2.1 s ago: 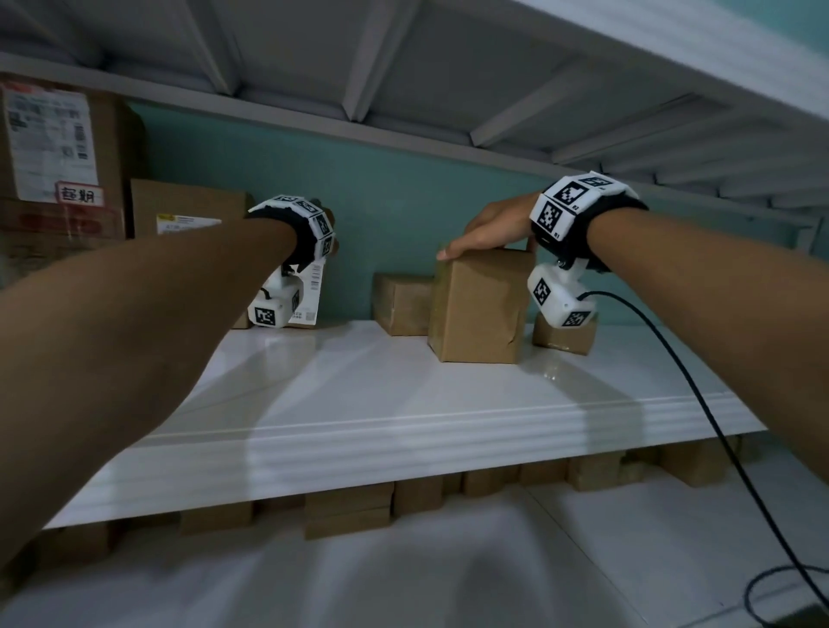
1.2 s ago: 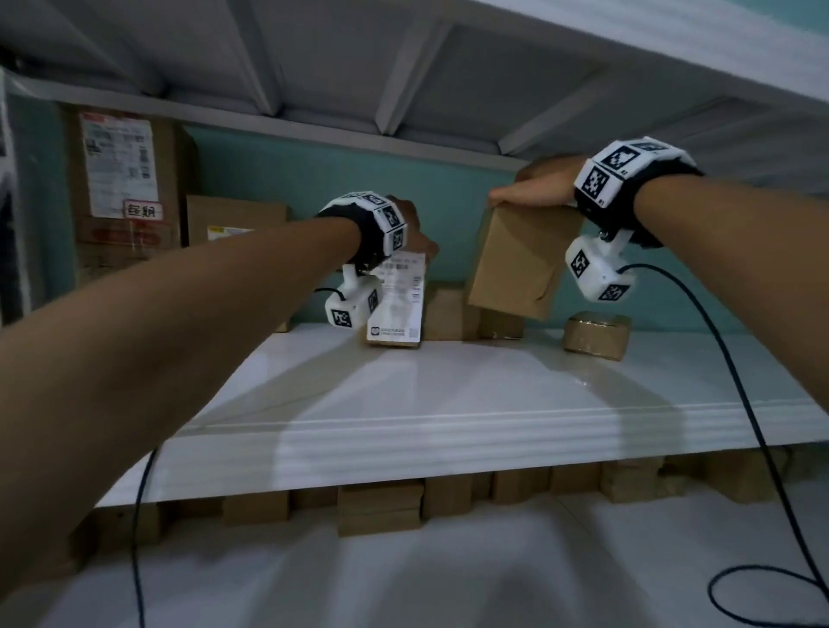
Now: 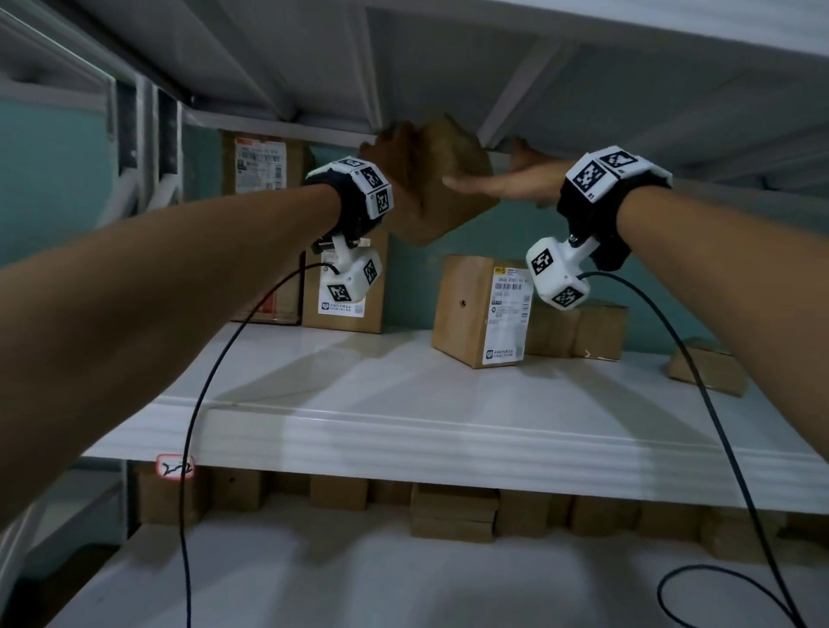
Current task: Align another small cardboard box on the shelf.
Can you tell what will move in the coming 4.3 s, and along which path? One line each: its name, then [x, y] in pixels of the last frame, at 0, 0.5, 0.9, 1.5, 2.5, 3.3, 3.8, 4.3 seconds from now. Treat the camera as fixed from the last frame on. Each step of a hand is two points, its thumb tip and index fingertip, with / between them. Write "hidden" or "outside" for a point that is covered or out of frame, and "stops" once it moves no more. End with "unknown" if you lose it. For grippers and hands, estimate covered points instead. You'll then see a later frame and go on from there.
small cardboard box marked 8-1: [440, 181] [442, 184] [450, 199] [455, 193] [465, 212] [469, 228] [460, 208] [444, 219]
small cardboard box with white shipping label: [483, 311] [512, 313] [531, 319] [534, 332] stops
left hand: [418, 219]/[409, 142] [429, 219]/[391, 130] [426, 234]/[409, 163] [415, 238]/[422, 153] [441, 226]/[419, 155] [452, 218]/[447, 175] [444, 217]/[403, 205] [438, 202]/[386, 194]
right hand: [438, 183]/[499, 149] [522, 292]/[536, 277] [555, 289]/[549, 261] [508, 179]/[488, 194] [479, 240]/[483, 207] [459, 167]/[478, 203] [502, 169]/[471, 206] [488, 213]/[475, 220]

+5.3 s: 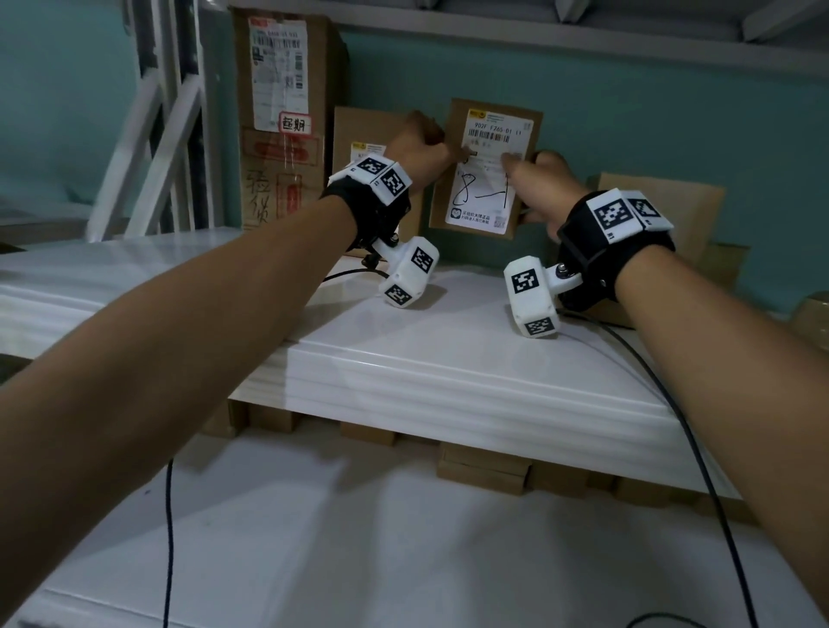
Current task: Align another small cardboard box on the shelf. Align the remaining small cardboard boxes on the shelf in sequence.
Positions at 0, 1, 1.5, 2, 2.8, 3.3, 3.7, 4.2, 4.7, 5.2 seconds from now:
small cardboard box marked 8-1: [486, 168] [431, 260] [421, 266] [432, 262] [425, 254] [424, 261] [464, 247] [391, 226] stops
small cardboard box with white shipping label: [658, 227] [658, 227] [658, 227] [658, 227] [658, 227] [658, 227] [658, 227] [658, 227] [639, 254] [668, 218]
left hand: [469, 148]/[441, 134] [444, 165]/[450, 173] [445, 159]/[449, 173] [448, 179]/[450, 185] [456, 177]/[450, 192] [463, 176]/[454, 188] [487, 157]/[476, 174] [631, 145]/[593, 152] [639, 172]/[614, 191] [635, 44]/[619, 111]
right hand: [502, 154]/[496, 165] [497, 186]/[492, 186] [497, 186]/[491, 195] [470, 202]/[475, 201] [468, 206]/[470, 207] [462, 199]/[464, 203] [466, 142]/[470, 150] [660, 119]/[630, 121] [659, 169]/[664, 188] [618, 140]/[664, 138]

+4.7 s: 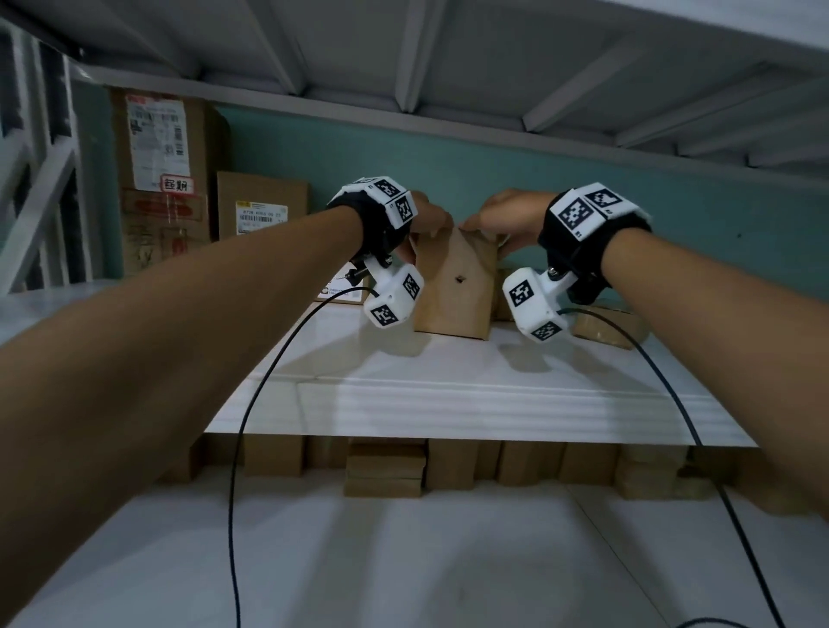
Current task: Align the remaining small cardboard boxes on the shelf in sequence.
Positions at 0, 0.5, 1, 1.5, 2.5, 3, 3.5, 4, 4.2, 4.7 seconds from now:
small cardboard box with white shipping label: [456, 282] [456, 258] [444, 253] [429, 267] [442, 289] [431, 235] [419, 287] [408, 282] [405, 279] [403, 273]
left hand: [447, 225]/[437, 238] [414, 150]/[417, 189] [360, 178]/[385, 173] [401, 227]/[414, 191] [425, 191]/[415, 212] [421, 183]/[419, 190] [392, 244]/[402, 230] [409, 228]/[396, 216] [404, 231]/[392, 218] [392, 229]/[387, 217]
right hand: [458, 224]/[467, 236] [413, 209]/[456, 204] [462, 261]/[448, 171] [476, 266]/[420, 186] [398, 255]/[442, 205] [429, 206]/[439, 188] [442, 264]/[437, 231] [431, 262]/[438, 227] [423, 262]/[434, 230] [413, 260]/[423, 227]

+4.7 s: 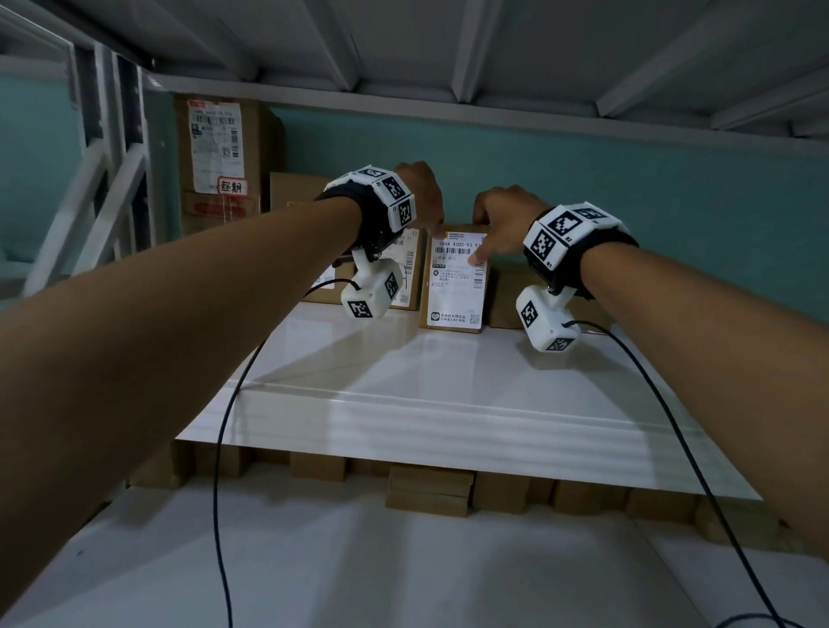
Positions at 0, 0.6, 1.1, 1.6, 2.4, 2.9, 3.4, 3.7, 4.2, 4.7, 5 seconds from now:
small cardboard box with white shipping label: [509, 298] [509, 298] [509, 298] [509, 298] [509, 298] [509, 298] [518, 299] [520, 298] [518, 298] [515, 278] [526, 261]
small taped cardboard box with label: [577, 311] [577, 311] [577, 311] [577, 311] [577, 311] [577, 311] [602, 303] [609, 304] [633, 305] [639, 304] [632, 307]
left hand: [444, 228]/[439, 215] [442, 228]/[434, 214] [438, 233]/[429, 221] [436, 233]/[427, 222] [438, 225]/[426, 217] [526, 235]/[508, 230] [557, 285]/[541, 276] [524, 274]/[533, 260] [530, 274]/[543, 269] [589, 251]/[541, 250] [604, 202]/[544, 211]
right hand: [467, 263]/[479, 226] [461, 261]/[471, 227] [455, 258]/[468, 225] [455, 259]/[465, 227] [511, 221]/[518, 190] [602, 244]/[575, 241] [611, 267]/[575, 269] [608, 275]/[583, 280] [652, 280]/[622, 288] [665, 281]/[634, 267] [640, 300]/[627, 220]

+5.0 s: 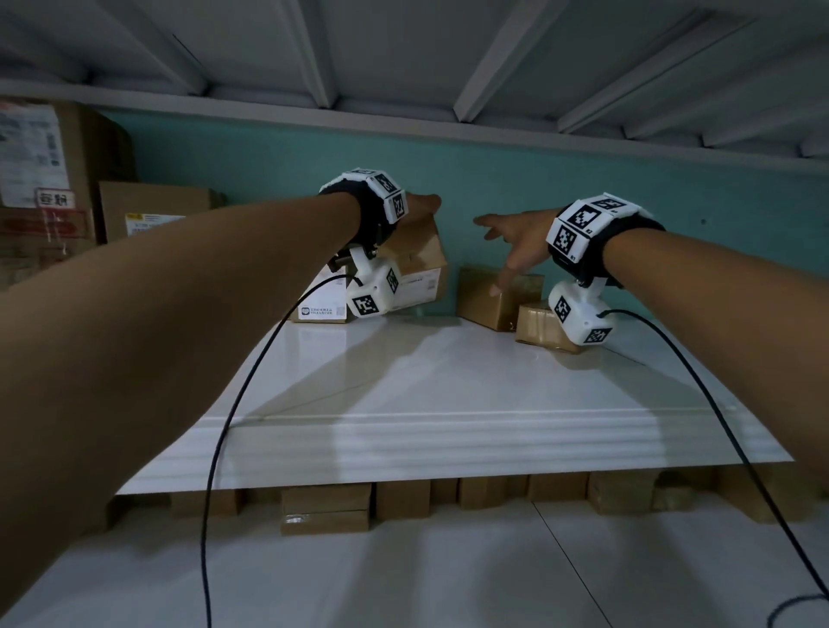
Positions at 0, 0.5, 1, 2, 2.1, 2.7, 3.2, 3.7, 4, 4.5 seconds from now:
small cardboard box with white shipping label: [412, 263] [424, 235] [406, 242] [437, 207] [431, 199] [428, 200] [431, 234] [404, 278] [399, 281] [389, 282]
left hand: [447, 200]/[404, 213] [408, 139]/[394, 176] [342, 183]/[349, 192] [430, 214]/[418, 202] [435, 202]/[400, 196] [408, 256]/[388, 234] [400, 219]/[385, 167] [367, 258]/[385, 230] [372, 252]/[387, 236] [362, 253]/[376, 236]
right hand: [491, 292]/[480, 218] [462, 284]/[452, 212] [425, 248]/[442, 188] [461, 240]/[472, 197] [453, 238]/[466, 216] [449, 153]/[450, 193] [394, 193]/[440, 206] [360, 251]/[410, 231] [405, 270]/[419, 245] [405, 269]/[407, 237]

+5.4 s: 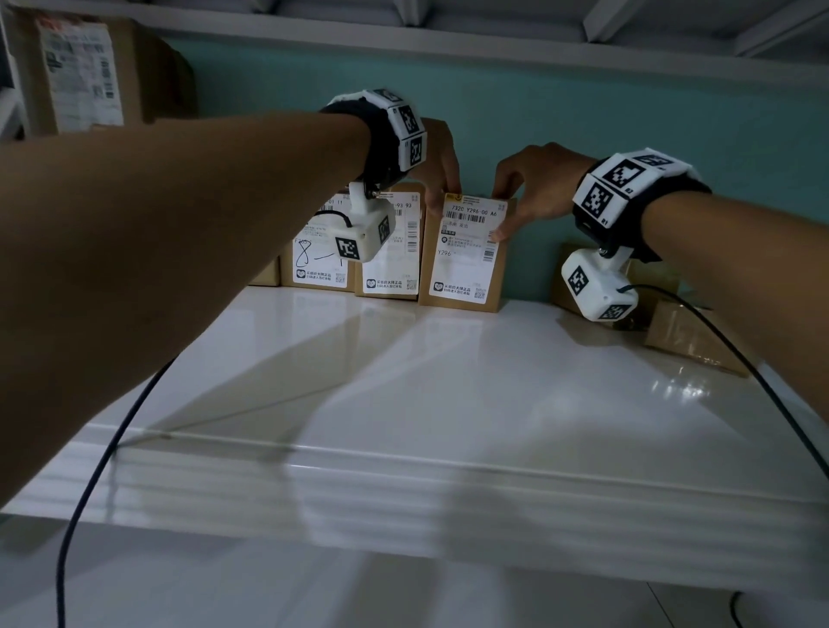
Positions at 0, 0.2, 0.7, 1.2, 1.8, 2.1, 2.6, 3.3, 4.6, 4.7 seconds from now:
small taped cardboard box with label: [609, 287] [609, 287] [609, 287] [609, 287] [609, 287] [609, 287] [609, 287] [626, 284] [659, 202] [667, 205]
left hand: [447, 208]/[462, 189] [447, 206]/[461, 187] [446, 206]/[457, 189] [446, 205]/[454, 191] [474, 183]/[463, 167] [534, 200]/[530, 177] [660, 240]/[643, 211] [624, 234]/[608, 224] [597, 245]/[598, 166] [622, 252]/[608, 172]
right hand: [489, 240]/[497, 203] [488, 241]/[496, 204] [482, 242]/[492, 205] [486, 238]/[496, 202] [556, 200]/[569, 152] [637, 225]/[651, 186] [691, 259]/[698, 231] [650, 247]/[665, 228] [722, 110]/[724, 160] [729, 106]/[712, 167]

